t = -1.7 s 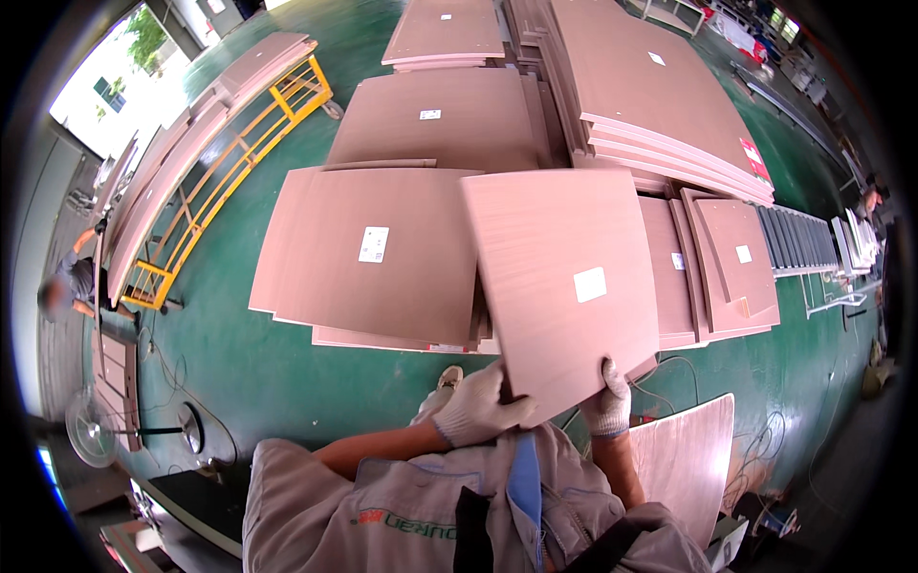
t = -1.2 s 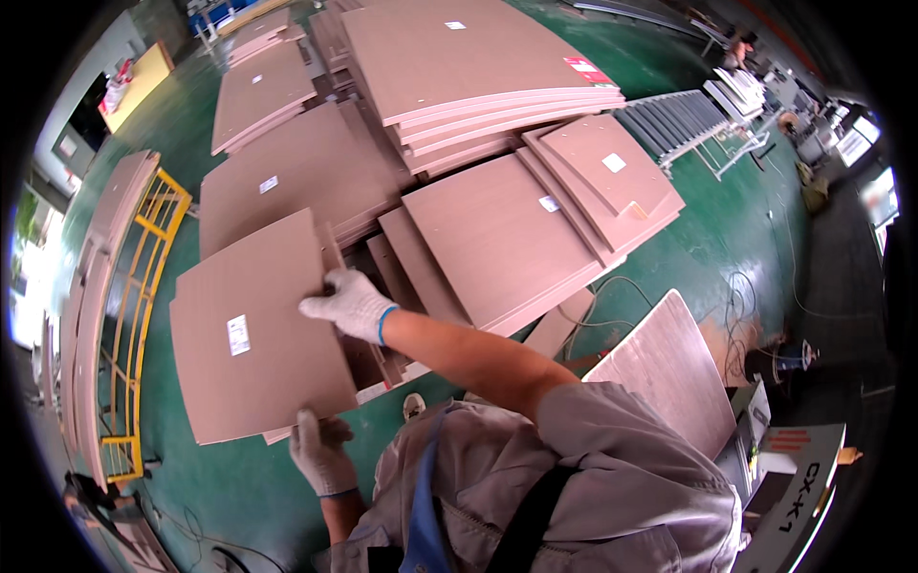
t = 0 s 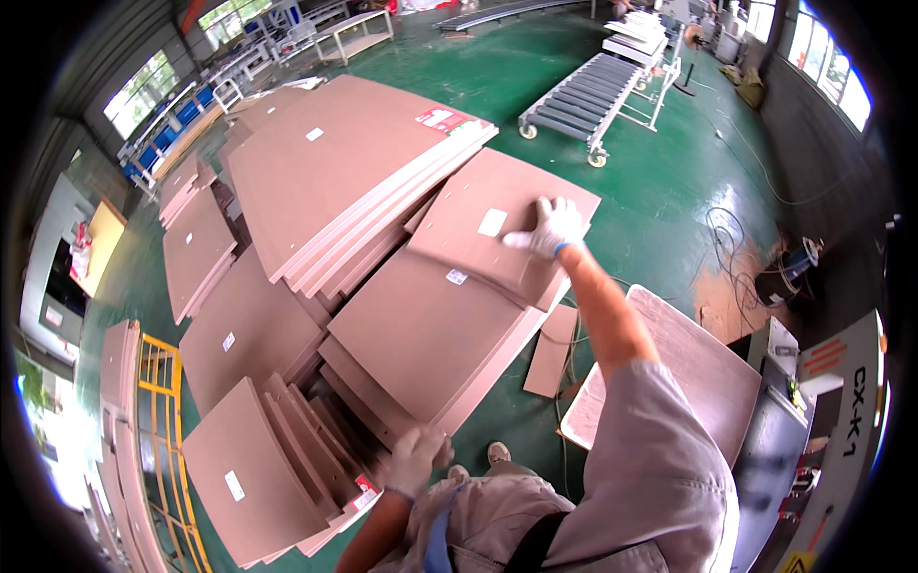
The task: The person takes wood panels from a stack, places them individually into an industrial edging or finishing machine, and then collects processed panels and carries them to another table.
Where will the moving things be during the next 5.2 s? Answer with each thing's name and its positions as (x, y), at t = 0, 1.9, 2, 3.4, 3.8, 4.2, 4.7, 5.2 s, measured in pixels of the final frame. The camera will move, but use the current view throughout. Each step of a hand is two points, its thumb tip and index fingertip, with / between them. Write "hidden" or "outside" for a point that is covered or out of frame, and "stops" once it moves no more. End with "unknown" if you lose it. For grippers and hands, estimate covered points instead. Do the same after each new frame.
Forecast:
small drilled wood panel: (498, 225) (788, 477) (787, 478) (789, 504) stops
large square wood panel: (423, 329) (560, 345) (555, 346) (462, 322) (207, 498) (236, 528) (251, 529) outside
square wood panel with label: hidden (507, 214) (507, 214) (507, 214) (507, 214) (503, 216) (517, 216) (458, 382)
left hand: (441, 430)/(446, 436) (553, 379)/(547, 379) (555, 369)/(548, 367) (443, 378)/(464, 359) (272, 506)/(277, 483) (267, 570)/(268, 551) (293, 547)/(333, 542) (416, 507)/(430, 500)
right hand: (508, 244)/(544, 203) (767, 493)/(762, 502) (768, 492)/(764, 501) (725, 417)/(733, 409) (592, 383)/(603, 362) (518, 287)/(553, 247) (569, 254)/(571, 264) (566, 407)/(539, 386)

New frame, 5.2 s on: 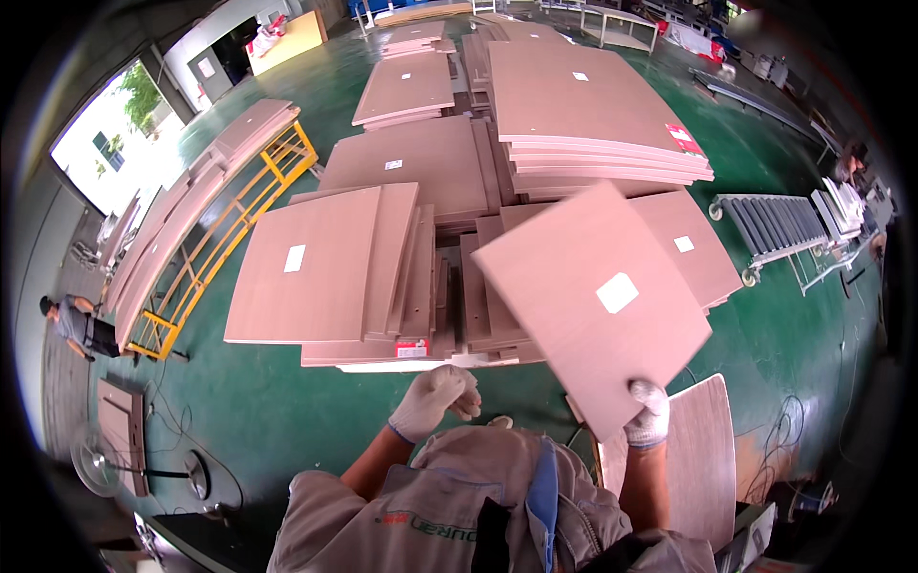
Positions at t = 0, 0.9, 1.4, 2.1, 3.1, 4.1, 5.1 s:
square wood panel with label: (595, 301) (315, 252) (346, 232) (343, 258) (297, 258) hidden hidden
square wood panel with label: (688, 246) (688, 246) (665, 239) (676, 244) (446, 266) (313, 248) hidden
small drilled wood panel: hidden hidden hidden hidden (681, 255) (666, 285) outside
left hand: (464, 380)/(475, 386) (241, 243)/(236, 233) (391, 309)/(378, 251) (389, 341)/(380, 282) (404, 399)/(405, 384) (490, 359)/(494, 372) outside
right hand: (645, 386)/(634, 359) (569, 235)/(567, 238) (689, 287)/(715, 302) (669, 293)/(672, 308) (468, 368)/(459, 338) (650, 344)/(644, 346) outside

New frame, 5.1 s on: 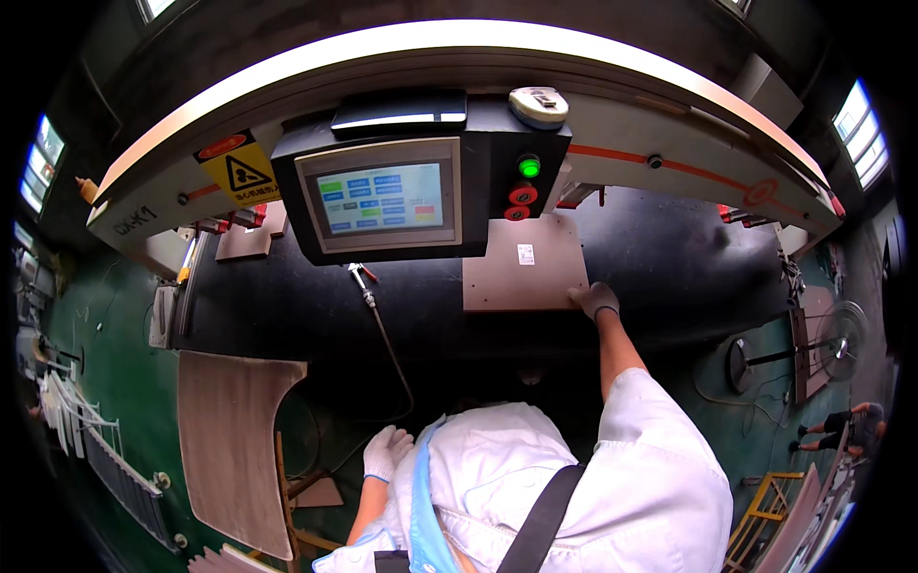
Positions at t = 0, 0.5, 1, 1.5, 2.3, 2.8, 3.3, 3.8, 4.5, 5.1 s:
small drilled wood panel: (250, 235) (250, 235) (250, 235) (250, 235) (262, 262) (253, 297) (244, 254) stops
small drilled wood panel: (525, 264) (563, 242) (560, 235) hidden hidden hidden hidden hidden hidden hidden
air blow gun with hose: (364, 286) (364, 286) (364, 286) (364, 286) (362, 263) (363, 363) (377, 375) (446, 404) (428, 362) (349, 407)
left hand: (388, 428)/(395, 427) (341, 437)/(346, 436) (310, 394)/(313, 393) (308, 324)/(310, 320) (267, 302)/(262, 286) (284, 353)/(275, 324) (259, 292)/(259, 272) (254, 287)/(258, 267) (286, 350)/(271, 340) outside
right hand: (567, 293)/(580, 296) (513, 263)/(533, 237) (614, 188)/(662, 180) (654, 173)/(673, 164) (368, 310)/(377, 272) (362, 359)/(387, 359) (372, 382)/(396, 391) (432, 416)/(457, 432) (425, 371)/(445, 363) (366, 419)/(371, 409)

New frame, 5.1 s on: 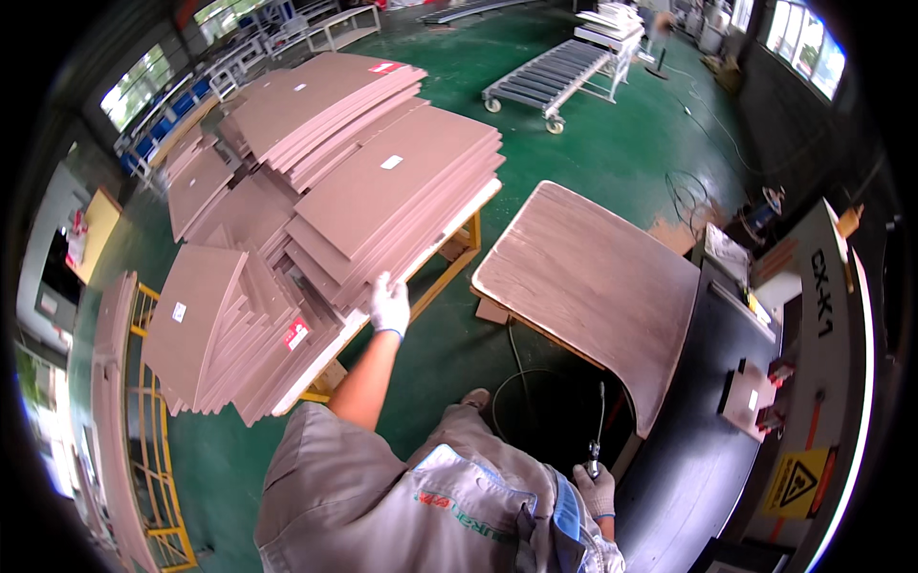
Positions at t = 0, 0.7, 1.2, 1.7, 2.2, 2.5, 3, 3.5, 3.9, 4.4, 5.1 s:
long rectangular wood panel: (394, 175) (407, 171) (416, 202) (402, 213) (404, 181) (397, 174) (428, 183) (412, 182) (428, 172) (475, 207) (444, 194)
long rectangular wood panel: hidden (366, 233) (366, 233) (366, 233) (366, 233) (366, 233) (376, 218) (397, 270) stops
air blow gun with hose: (595, 451) (531, 331) (525, 234) (480, 227) (470, 176) (463, 171) (509, 158) (487, 191) (492, 191) (579, 237) (529, 215)
left hand: (404, 281)/(391, 274) (434, 271)/(414, 260) (423, 303)/(432, 310) (364, 338)/(369, 338) (360, 273)/(349, 279) (367, 259)/(357, 262) (439, 259)/(420, 257) (352, 230)/(338, 236) (373, 226)/(353, 229) (422, 305)/(413, 311) (407, 261)/(407, 269)
right hand: (580, 469)/(583, 474) (524, 344)/(525, 354) (522, 235)/(512, 257) (480, 234)/(477, 255) (467, 184)/(468, 203) (455, 173)/(456, 187) (498, 159)/(498, 172) (477, 194)/(477, 204) (480, 201)/(478, 207) (566, 250)/(566, 252) (511, 226)/(510, 230)

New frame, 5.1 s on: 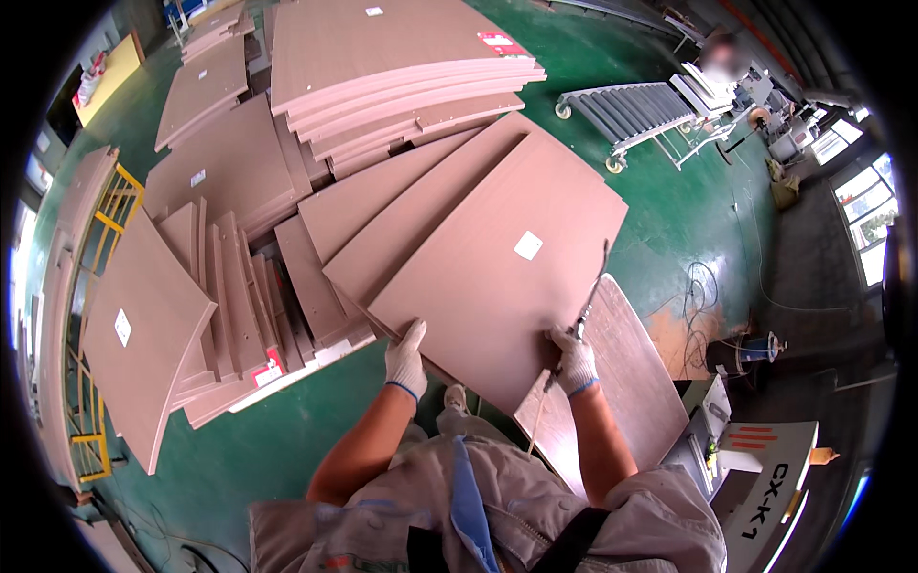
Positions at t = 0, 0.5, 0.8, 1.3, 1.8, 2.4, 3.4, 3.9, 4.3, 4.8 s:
long rectangular wood panel: (505, 265) (479, 261) (462, 300) (447, 322) (445, 332) (364, 481) (174, 527) (108, 444) (88, 370) (68, 340)
long rectangular wood panel: (409, 229) (328, 304) (332, 317) (367, 318) (353, 350) outside hidden hidden hidden hidden
left hand: (424, 324)/(418, 322) (426, 329)/(424, 332) (384, 393)/(388, 385) (368, 424)/(366, 418) (322, 411)/(338, 404) outside/(314, 565) outside (118, 522)/(124, 512) (71, 420)/(82, 423) (66, 400)/(74, 403)
right hand: (557, 327)/(553, 329) (597, 326)/(598, 325) (586, 278)/(565, 284) (551, 274)/(536, 270) (583, 237)/(561, 237) (503, 332)/(474, 329) (175, 404)/(169, 402) (115, 341)/(117, 340) (115, 290)/(124, 293) (80, 255)/(86, 259)

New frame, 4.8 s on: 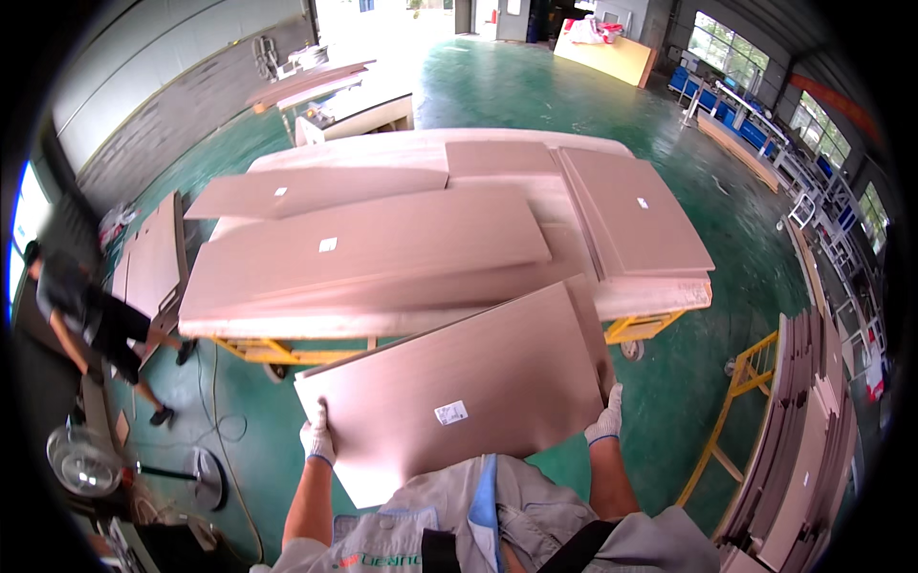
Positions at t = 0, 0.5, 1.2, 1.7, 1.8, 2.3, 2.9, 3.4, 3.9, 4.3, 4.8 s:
long rectangular wood panel: (452, 394) (457, 264) (479, 185) (475, 183) (476, 183) (465, 239) (455, 202) (487, 158) (489, 154) (492, 138) (490, 139)
long rectangular wood panel: (585, 322) (544, 148) (537, 104) (529, 101) (529, 98) (491, 109) (491, 109) (491, 109) (491, 109) (491, 109) (499, 113)
left hand: (322, 403)/(329, 407) (349, 295)/(355, 318) (383, 200)/(381, 226) (386, 202)/(385, 225) (387, 205)/(387, 228) (347, 274)/(350, 291) (347, 277)/(346, 296) (415, 179)/(406, 193) (454, 199)/(453, 173) (458, 176)/(457, 155) (414, 209)/(401, 193)
right hand: (624, 385)/(607, 377) (567, 256)/(570, 259) (559, 201)/(562, 211) (552, 201)/(575, 207) (553, 199)/(572, 206) (567, 277)/(580, 291) (554, 226)/(555, 245) (562, 174)/(568, 188) (534, 179)/(539, 196) (527, 170)/(529, 179) (539, 237)/(545, 248)

